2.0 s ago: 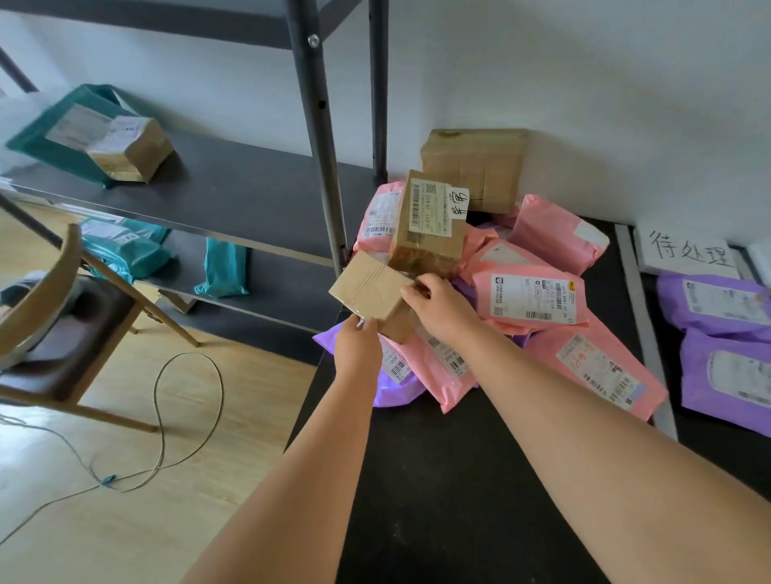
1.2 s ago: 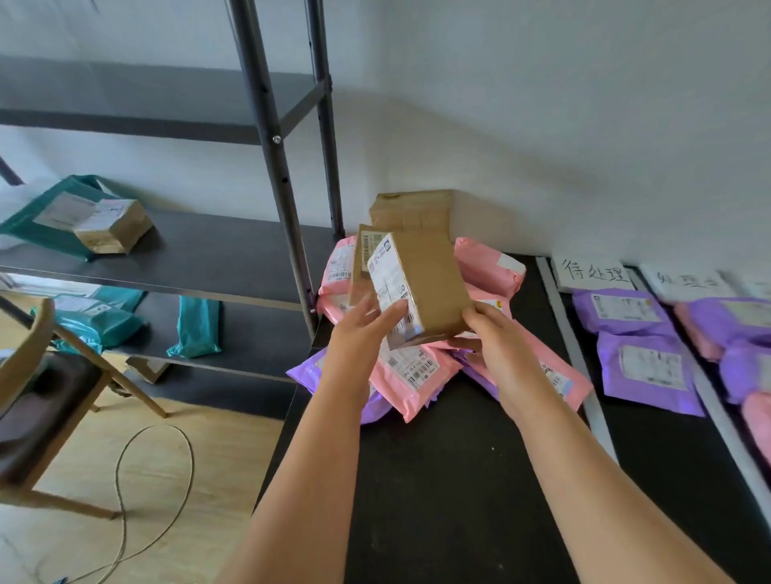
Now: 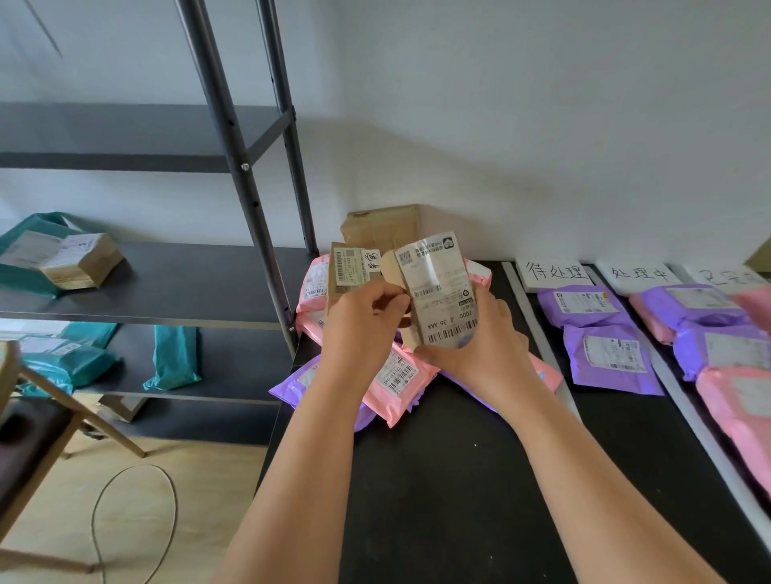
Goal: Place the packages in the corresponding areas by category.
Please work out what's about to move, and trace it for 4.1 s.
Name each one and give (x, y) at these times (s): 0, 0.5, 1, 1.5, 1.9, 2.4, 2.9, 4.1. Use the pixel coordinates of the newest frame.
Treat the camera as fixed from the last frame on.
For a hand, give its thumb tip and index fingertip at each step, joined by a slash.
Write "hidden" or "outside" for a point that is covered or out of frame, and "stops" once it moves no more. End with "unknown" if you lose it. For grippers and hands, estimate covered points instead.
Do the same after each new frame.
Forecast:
small cardboard box with white shipping label: (430, 293) (433, 322) (439, 283) (436, 291) (437, 293) (431, 287) (433, 284) (504, 322)
left hand: (401, 295)/(408, 294) (390, 339)/(412, 271) (447, 333)/(402, 287) (430, 283)/(405, 271) (421, 289)/(423, 282) (412, 284)/(416, 281) (414, 282)/(414, 273) (509, 318)/(491, 303)
right hand: (409, 348)/(456, 282) (444, 360)/(446, 284) (469, 297)/(463, 311) (466, 300)/(452, 287) (473, 301)/(456, 297) (470, 297)/(453, 282) (472, 292)/(453, 279) (539, 327)/(541, 310)

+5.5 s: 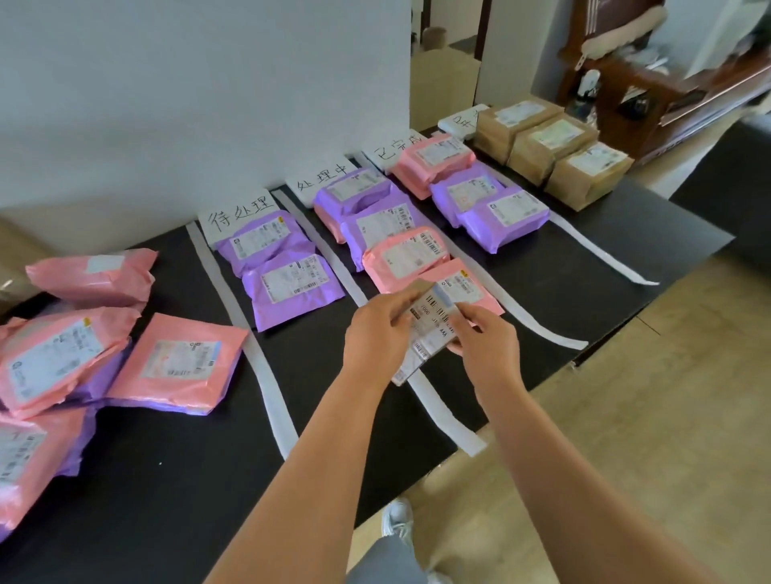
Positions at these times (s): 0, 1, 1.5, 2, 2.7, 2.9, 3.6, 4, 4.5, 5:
small cardboard box with white shipping label: (428, 330) (722, 222) (723, 180) (670, 168) (676, 158) (686, 154) (748, 154) hidden hidden hidden
left hand: (408, 311)/(429, 283) (663, 229)/(630, 215) (669, 201)/(638, 192) (633, 187)/(613, 182) (644, 184)/(610, 185) (647, 179)/(610, 175) (595, 270)/(556, 265) (533, 527)/(482, 521) outside outside
right hand: (455, 314)/(452, 305) (728, 227)/(728, 221) (738, 197)/(738, 183) (688, 176)/(685, 173) (670, 176)/(663, 166) (677, 153)/(666, 140) (602, 230)/(586, 225) (544, 412)/(520, 407) (316, 562)/(293, 553) outside

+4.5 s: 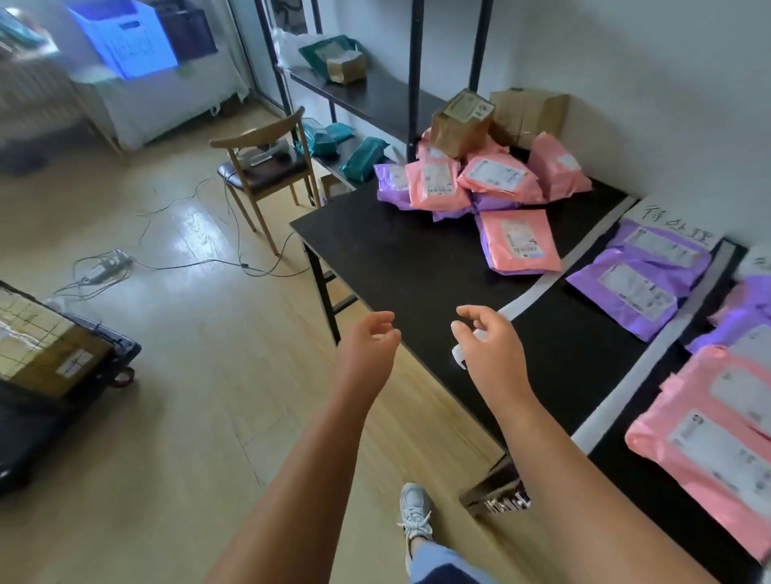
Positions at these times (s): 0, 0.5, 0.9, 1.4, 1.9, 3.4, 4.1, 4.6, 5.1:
cardboard box with handwritten sticker and red print: (461, 123) (461, 123) (461, 123) (461, 123) (465, 122) (466, 68) (470, 41) (449, 31) (462, 11)
left hand: (394, 324)/(391, 307) (334, 219)/(335, 211) (333, 159)/(340, 155) (398, 120)/(405, 118) (436, 107)/(439, 106) (423, 26)/(429, 21) (417, 13)/(422, 1) outside outside
right hand: (458, 319)/(457, 307) (372, 208)/(375, 201) (366, 166)/(377, 161) (436, 125)/(448, 124) (460, 118)/(474, 122) (465, 22)/(495, 29) (455, 18)/(466, 10) outside outside

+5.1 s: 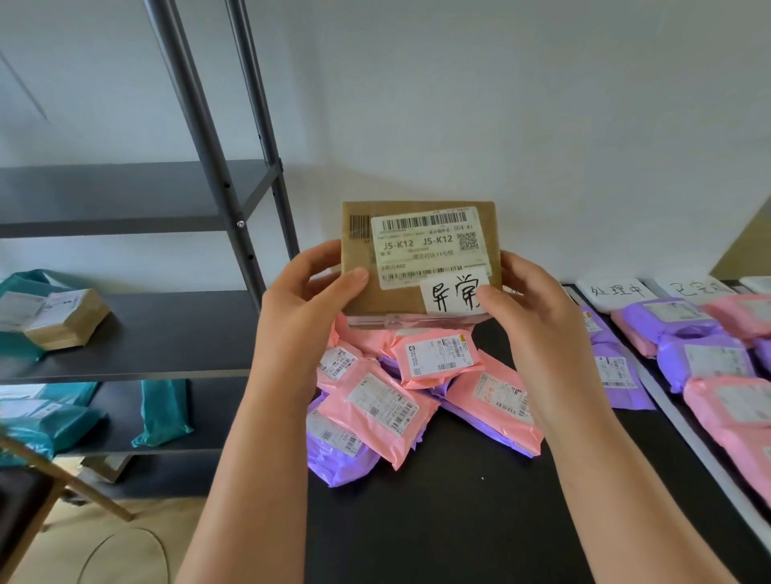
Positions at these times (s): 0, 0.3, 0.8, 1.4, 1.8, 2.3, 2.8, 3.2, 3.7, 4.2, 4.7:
cardboard box with handwritten sticker and red print: (420, 261) (420, 264) (407, 271) (398, 319) (441, 355) (766, 460) outside outside outside outside outside
left hand: (360, 272)/(352, 243) (357, 280)/(347, 241) (352, 268)/(341, 259) (341, 272)/(355, 296) (393, 305)/(397, 328) (648, 366)/(633, 377) outside outside outside outside outside
right hand: (481, 288)/(483, 249) (475, 304)/(485, 250) (467, 286)/(478, 251) (452, 316)/(455, 293) (475, 342)/(503, 333) outside outside outside outside outside outside

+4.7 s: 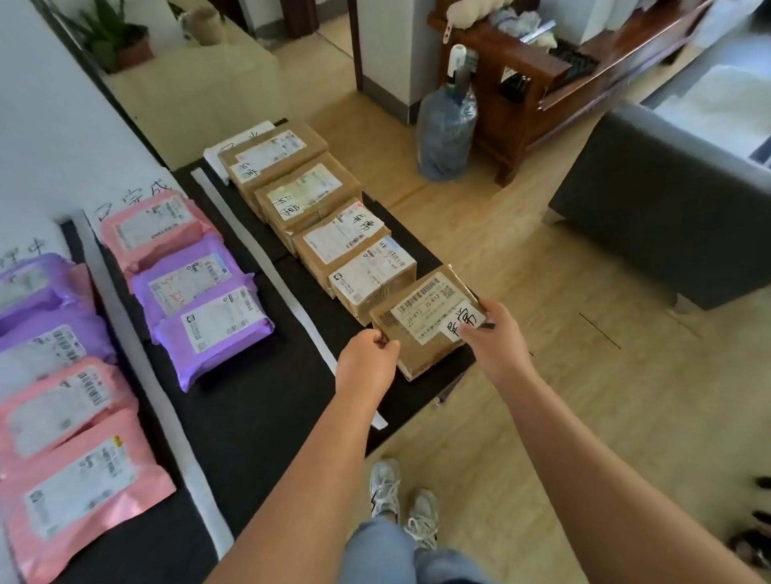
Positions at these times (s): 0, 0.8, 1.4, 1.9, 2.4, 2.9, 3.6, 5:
small cardboard box with white shipping label: (373, 278) (376, 273) (380, 298) (355, 301) (352, 301) (351, 299) (346, 298) hidden
cardboard box with handwritten sticker and red print: (429, 320) (438, 315) (438, 288) (410, 276) (407, 276) (405, 273) (404, 269) hidden
left hand: (393, 337)/(388, 337) (375, 295)/(375, 268) (390, 309)/(385, 286) (376, 308)/(359, 290) (372, 307)/(356, 289) (370, 314)/(356, 294) (361, 316)/(345, 289) outside
right hand: (462, 326)/(477, 301) (438, 324)/(475, 303) (454, 290)/(466, 254) (427, 267)/(428, 235) (420, 265)/(424, 236) (426, 275)/(427, 247) (424, 252)/(426, 234) outside

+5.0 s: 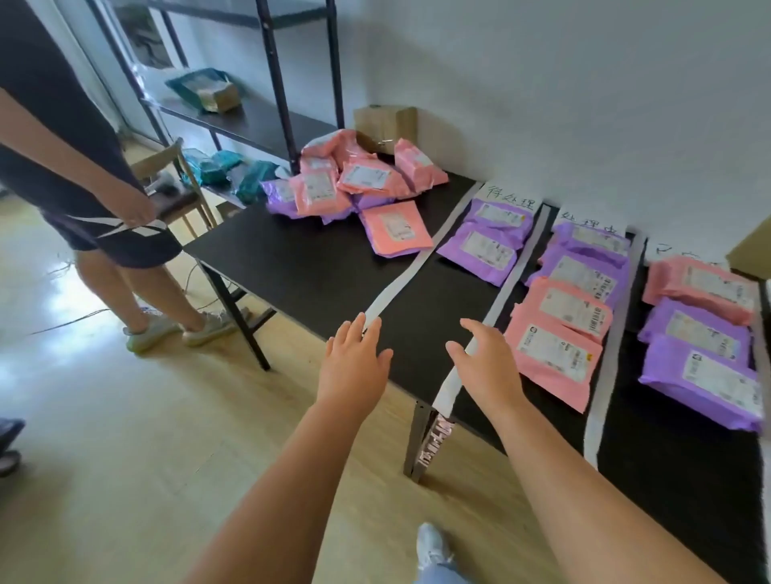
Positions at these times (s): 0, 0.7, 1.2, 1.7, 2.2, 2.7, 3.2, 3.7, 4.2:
flat pink mailer with orange handwriting: (396, 228) (396, 228) (396, 228) (393, 225) (390, 234) (400, 210) (398, 205) (400, 155) (395, 138)
left hand: (389, 343)/(375, 311) (370, 249)/(364, 232) (366, 221)/(369, 211) (371, 224)/(379, 216) (367, 229)/(377, 223) (370, 191)/(380, 184) (385, 162)/(388, 165) (366, 144)/(369, 147) (363, 118)/(364, 118)
right hand: (449, 340)/(461, 316) (416, 250)/(427, 238) (410, 235)/(420, 231) (410, 227)/(418, 227) (410, 231)/(414, 233) (418, 198)/(420, 198) (409, 163)/(407, 160) (418, 156)/(431, 158) (412, 143)/(409, 149)

